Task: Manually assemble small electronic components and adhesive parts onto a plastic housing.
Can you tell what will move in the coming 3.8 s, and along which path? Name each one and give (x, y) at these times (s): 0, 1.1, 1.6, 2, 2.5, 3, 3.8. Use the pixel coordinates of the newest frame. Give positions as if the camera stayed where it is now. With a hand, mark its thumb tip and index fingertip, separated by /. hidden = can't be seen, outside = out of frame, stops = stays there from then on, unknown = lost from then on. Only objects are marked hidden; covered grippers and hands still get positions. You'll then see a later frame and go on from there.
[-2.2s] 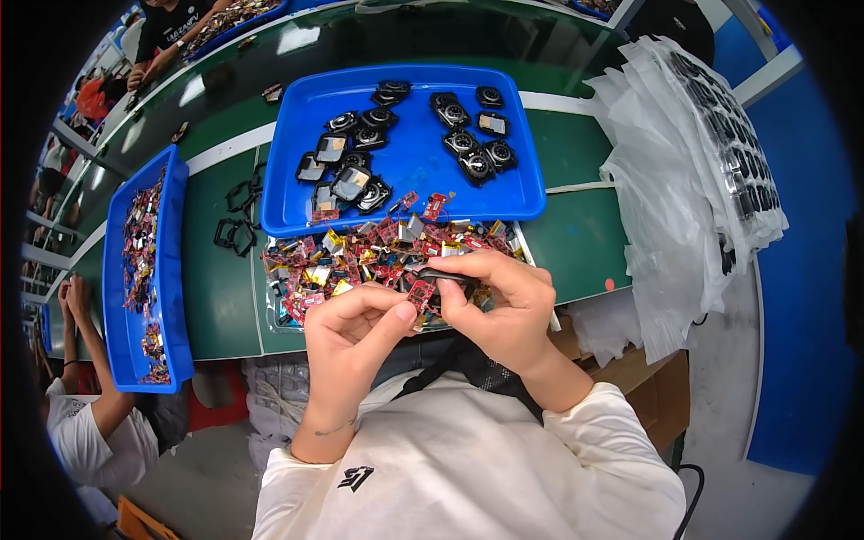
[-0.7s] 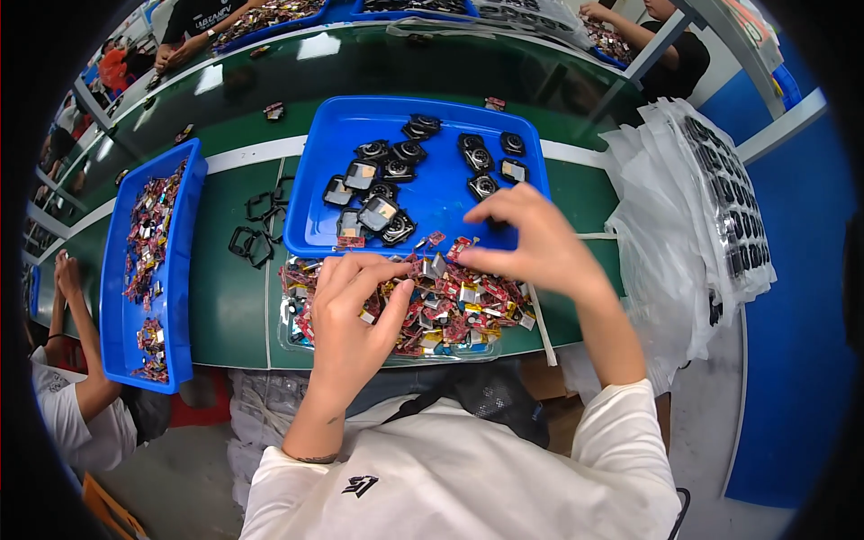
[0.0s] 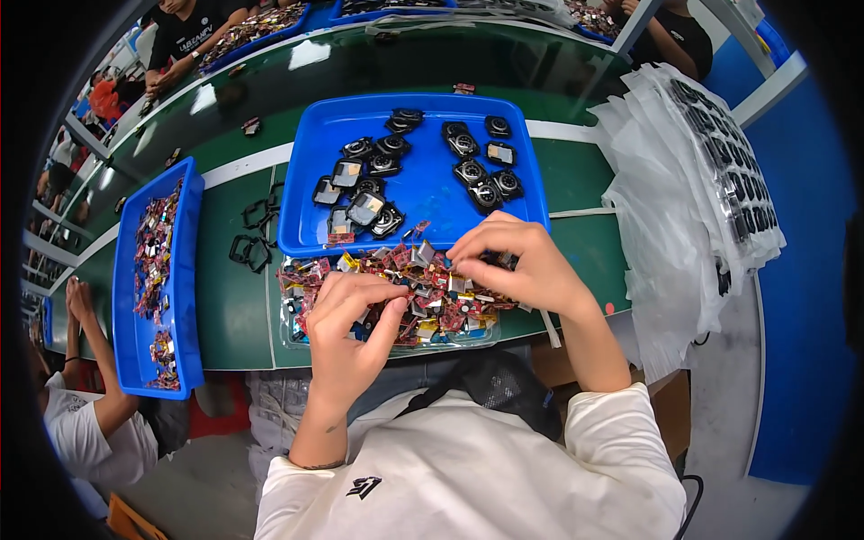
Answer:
red circuit board with battery: hidden (449, 345) (438, 335) (428, 356) (412, 368) (415, 367) (389, 362)
left hand: (397, 301)/(398, 290) (417, 346)/(426, 322) (425, 341)/(418, 336) (437, 361)/(434, 344) (444, 369)/(443, 357) (447, 368)/(444, 360) (423, 362)/(419, 356)
right hand: (468, 274)/(462, 259) (460, 332)/(416, 270) (460, 356)/(453, 322) (466, 346)/(469, 336) (469, 349)/(473, 358) (463, 344)/(466, 356) (496, 172)/(487, 154)

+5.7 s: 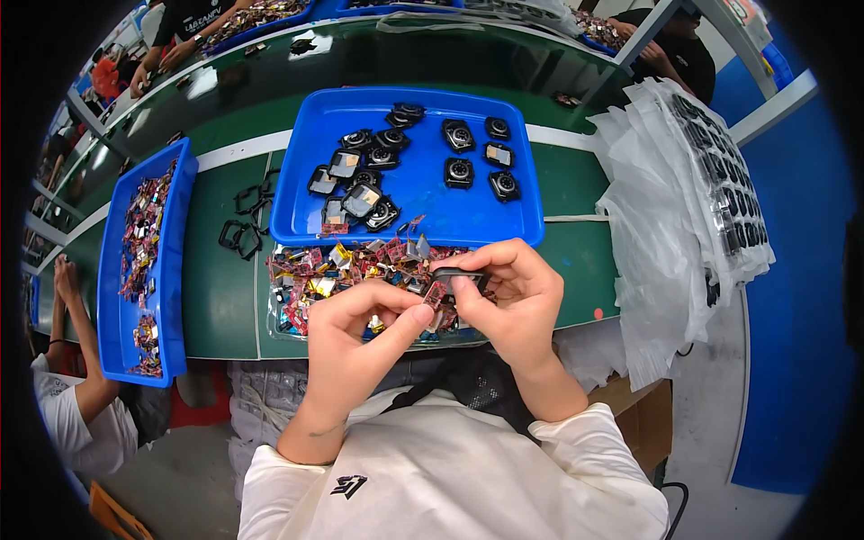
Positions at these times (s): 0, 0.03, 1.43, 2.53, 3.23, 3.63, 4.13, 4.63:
red circuit board with battery: (435, 294) (437, 293) (486, 82) (448, 82) stops
black plastic watch housing: (460, 279) (460, 281) (492, 93) (455, 87) (455, 87) (455, 87) hidden hidden
red circuit board with battery: hidden hidden hidden hidden (408, 240) (417, 247) (426, 305) (414, 334)
left hand: (423, 311)/(414, 302) (426, 313)/(417, 304) (394, 302)/(373, 311) (408, 301)/(387, 307) (385, 258)/(383, 238) (379, 278)/(379, 252) (401, 321)/(394, 313) (403, 343)/(385, 335)
right hand: (453, 281)/(461, 261) (451, 282)/(460, 263) (488, 95)/(491, 93) (583, 113)/(607, 117) (421, 230)/(438, 224) (441, 255)/(439, 240) (442, 306)/(451, 301) (431, 340)/(425, 315)

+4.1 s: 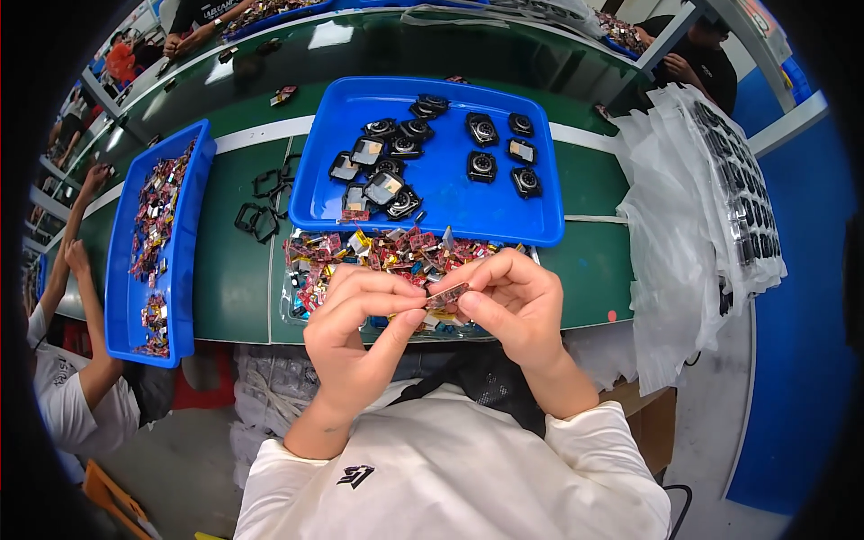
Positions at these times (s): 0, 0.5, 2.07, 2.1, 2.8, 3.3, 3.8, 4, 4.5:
red circuit board with battery: (447, 296) (435, 323) (363, 324) (361, 325) (356, 313) (359, 317) (405, 310) (402, 313) (406, 319)
black plastic watch housing: hidden hidden hidden hidden (425, 111) (497, 151) (454, 289) (449, 299) (450, 299)
left hand: (420, 311)/(415, 302) (421, 333)/(404, 324) (384, 325)/(384, 324) (381, 322)/(382, 322) (388, 308)/(390, 304) (401, 315)/(400, 309) (439, 305)/(439, 299) (434, 304)/(431, 297) (433, 308)/(432, 303)
right hand: (463, 297)/(472, 293) (450, 331)/(445, 306) (463, 260)/(453, 250) (458, 238)/(449, 230) (429, 123)/(416, 101) (495, 145)/(493, 119) (463, 295)/(461, 255) (456, 307)/(453, 269) (453, 305)/(452, 283)

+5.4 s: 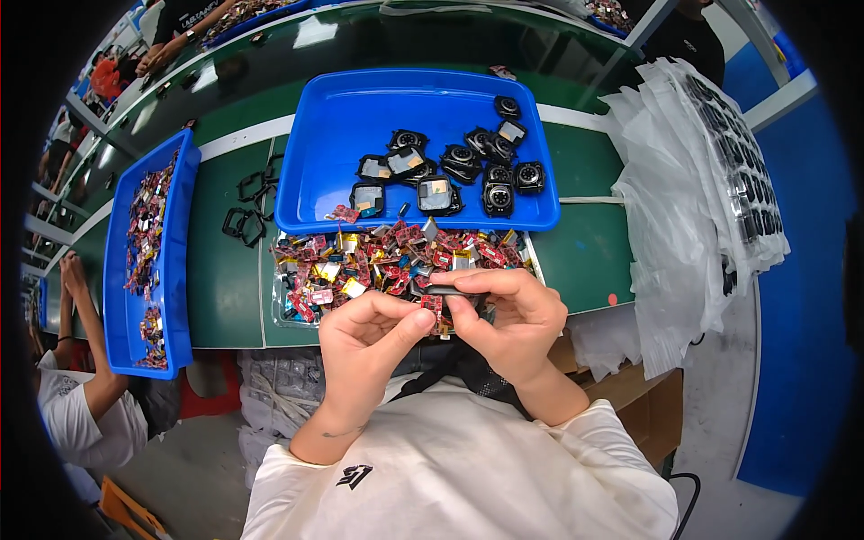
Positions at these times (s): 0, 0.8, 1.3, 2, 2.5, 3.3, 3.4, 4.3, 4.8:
red circuit board with battery: (432, 304) (449, 382) (424, 230) (536, 116) (581, 76) stops
black plastic watch housing: (452, 290) (454, 398) (443, 246) (543, 124) (582, 80) stops
red circuit board with battery: hidden hidden hidden hidden hidden (425, 235) (424, 236) (398, 228) (407, 234)
left hand: (424, 319)/(420, 309) (441, 373)/(445, 358) (376, 301)/(374, 247) (381, 304)/(379, 258) (365, 291)/(378, 292) (420, 259)/(408, 222) (421, 254)/(408, 229) (396, 238)/(393, 239) (400, 246)/(397, 247)
right hand: (452, 298)/(461, 284) (480, 381)/(458, 369) (483, 252)/(467, 238) (581, 91)/(593, 97) (457, 255)/(461, 230) (448, 239)/(438, 223) (444, 239)/(439, 218) (431, 268)/(428, 221) (440, 247)/(427, 231)

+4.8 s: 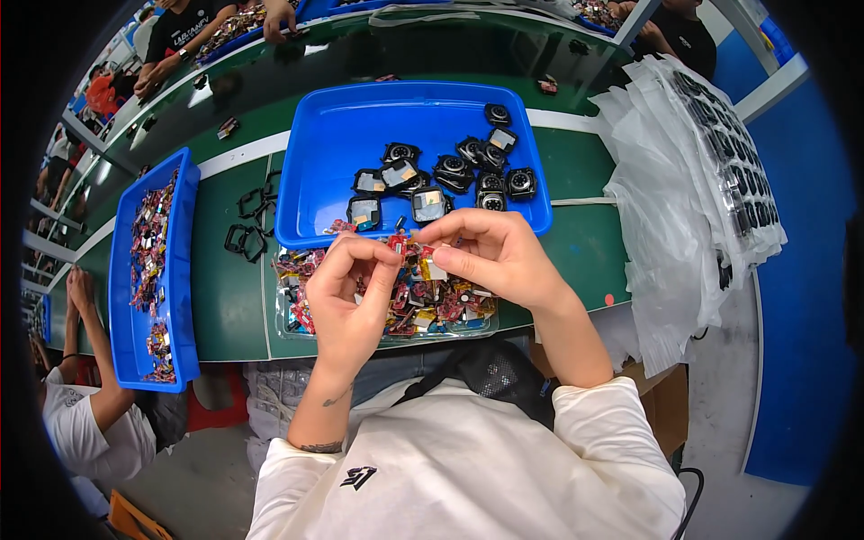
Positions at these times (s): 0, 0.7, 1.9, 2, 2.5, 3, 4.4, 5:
red circuit board with battery: (401, 246) (405, 288) (396, 328) (398, 330) (393, 323) (391, 326) (402, 303) (386, 296)
black plastic watch housing: (491, 201) (491, 201) (491, 201) (491, 201) (491, 201) (491, 201) (451, 260) (432, 281)
left hand: (395, 258)/(392, 259) (401, 308)/(401, 288) (428, 327)/(422, 321) (431, 334)/(427, 327) (422, 319)/(420, 316) (411, 321)/(409, 317) (418, 313)/(417, 307) (417, 291)/(416, 283)
right hand: (433, 257)/(421, 242) (420, 318)/(414, 273) (451, 310)/(460, 284) (446, 314)/(455, 288) (456, 312)/(452, 305) (464, 273)/(475, 275) (454, 270)/(459, 252) (435, 292)/(428, 257)

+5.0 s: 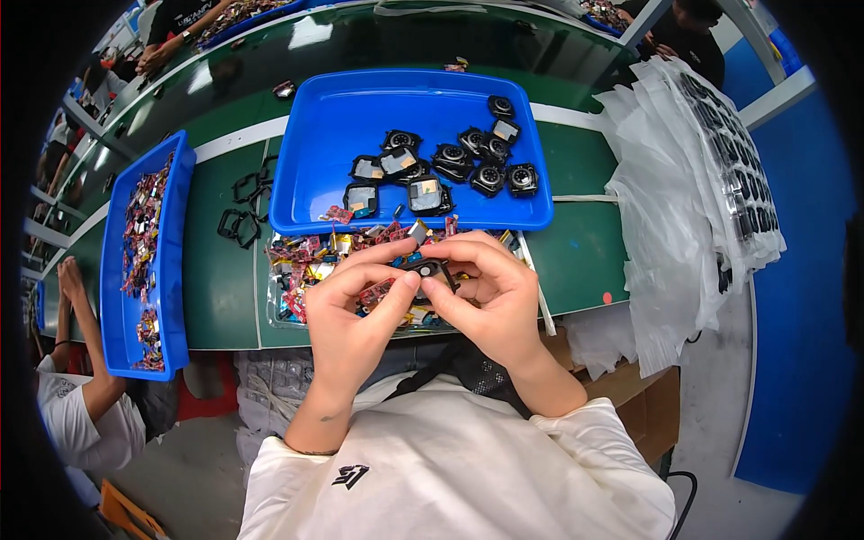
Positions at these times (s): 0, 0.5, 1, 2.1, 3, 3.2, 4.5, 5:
red circuit board with battery: (381, 286) (377, 286) (376, 288) (400, 288) (415, 291) (412, 282) (524, 77) (523, 74)
black plastic watch housing: (429, 271) (425, 271) (426, 269) (434, 272) (432, 279) (429, 278) (538, 79) (528, 77)
left hand: (413, 281)/(412, 273) (410, 274)/(411, 267) (413, 276)/(413, 269) (416, 291)/(408, 280) (413, 301)/(409, 287) (417, 294)/(407, 279) (388, 251)/(384, 235) (367, 246)/(363, 243)
right hand: (432, 283)/(426, 247) (428, 279)/(425, 248) (431, 278)/(429, 245) (440, 272)/(443, 248) (435, 293)/(456, 287) (436, 292)/(462, 281) (541, 79)/(545, 78) (427, 248)/(422, 226)

